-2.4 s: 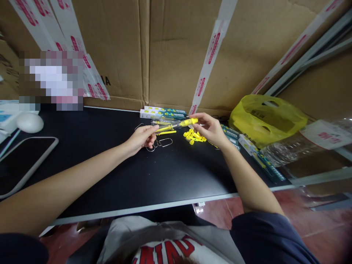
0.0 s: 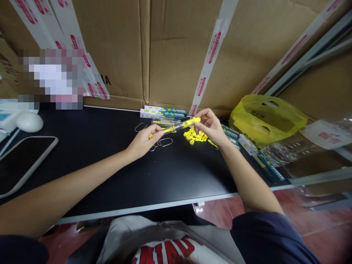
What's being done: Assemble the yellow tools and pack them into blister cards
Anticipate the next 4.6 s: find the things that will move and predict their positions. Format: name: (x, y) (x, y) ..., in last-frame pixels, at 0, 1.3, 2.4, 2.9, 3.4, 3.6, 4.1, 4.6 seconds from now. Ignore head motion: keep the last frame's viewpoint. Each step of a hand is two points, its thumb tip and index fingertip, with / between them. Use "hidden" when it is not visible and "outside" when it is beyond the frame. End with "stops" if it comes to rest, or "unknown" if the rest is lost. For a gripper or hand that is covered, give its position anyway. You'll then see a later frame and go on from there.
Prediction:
left hand: (163, 133)/(162, 136) (154, 122)/(153, 127) (154, 123)/(154, 127) (154, 123)/(154, 126) (155, 123)/(154, 127) stops

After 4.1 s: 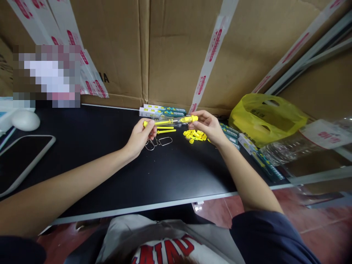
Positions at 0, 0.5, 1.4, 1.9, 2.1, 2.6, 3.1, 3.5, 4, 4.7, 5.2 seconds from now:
right hand: (194, 123)/(193, 116) (193, 126)/(193, 118) (191, 128)/(190, 119) (191, 126)/(191, 118) (192, 126)/(191, 119) (189, 127)/(190, 119) (189, 129)/(193, 121) (190, 128)/(193, 120) (189, 128)/(193, 121) (192, 123)/(192, 124) (194, 116)/(192, 131)

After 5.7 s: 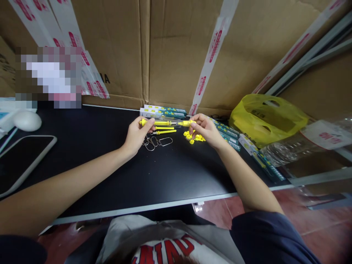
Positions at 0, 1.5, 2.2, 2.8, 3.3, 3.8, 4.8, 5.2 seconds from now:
right hand: (191, 123)/(192, 123) (190, 128)/(192, 120) stops

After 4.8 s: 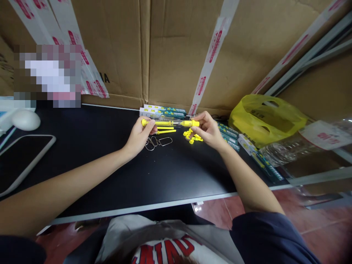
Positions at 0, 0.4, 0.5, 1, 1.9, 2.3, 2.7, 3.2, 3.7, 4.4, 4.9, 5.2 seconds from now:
left hand: (155, 120)/(152, 124) (155, 120)/(152, 124) (155, 120)/(152, 124) (155, 119)/(151, 123) (156, 126)/(151, 121) (158, 128)/(152, 125) stops
right hand: (192, 129)/(194, 122) (191, 128)/(194, 121) (191, 129)/(193, 122) (189, 131)/(192, 125) (185, 133)/(186, 125) stops

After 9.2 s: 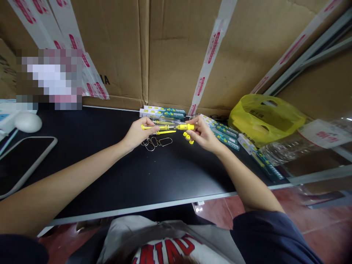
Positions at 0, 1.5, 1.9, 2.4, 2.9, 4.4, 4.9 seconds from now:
yellow and clear syringe-like tool: (168, 128) (147, 106) (151, 115) (151, 121) (155, 129) (156, 151) (154, 153)
bent metal wire loop: (166, 142) (166, 142) (166, 142) (166, 142) (168, 143) (181, 140) hidden
left hand: (160, 128)/(152, 128) (153, 117)/(150, 115) (154, 124)/(149, 122) (152, 120)/(154, 121) (160, 128)/(158, 123) (171, 139)/(167, 140) (169, 139)/(166, 141)
right hand: (187, 132)/(188, 126) (171, 146)/(167, 145) (171, 147)/(167, 145) (171, 141)/(166, 138) (173, 140)/(167, 140) (180, 135)/(179, 133) (175, 140)/(171, 138)

